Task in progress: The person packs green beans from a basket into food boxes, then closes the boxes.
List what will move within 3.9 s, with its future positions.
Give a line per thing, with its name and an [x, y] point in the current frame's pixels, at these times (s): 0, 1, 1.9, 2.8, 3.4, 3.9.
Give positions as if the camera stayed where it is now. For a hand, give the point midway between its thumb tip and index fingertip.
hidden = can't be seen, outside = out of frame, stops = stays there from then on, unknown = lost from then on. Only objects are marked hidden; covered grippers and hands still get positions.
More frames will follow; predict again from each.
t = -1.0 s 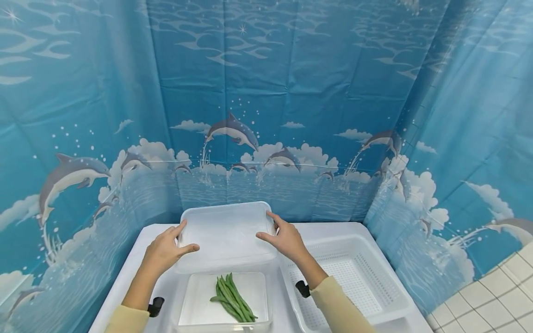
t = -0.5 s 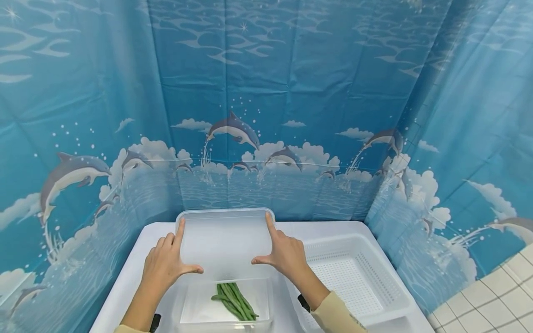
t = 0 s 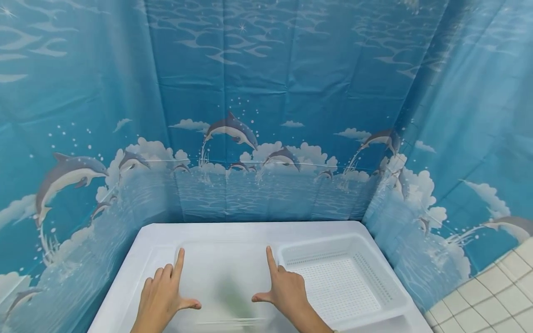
left hand: [200, 279] [199, 288] [198, 286] [216, 260] [218, 262] [213, 292]
right hand: [267, 273] [265, 283] [265, 284] unknown

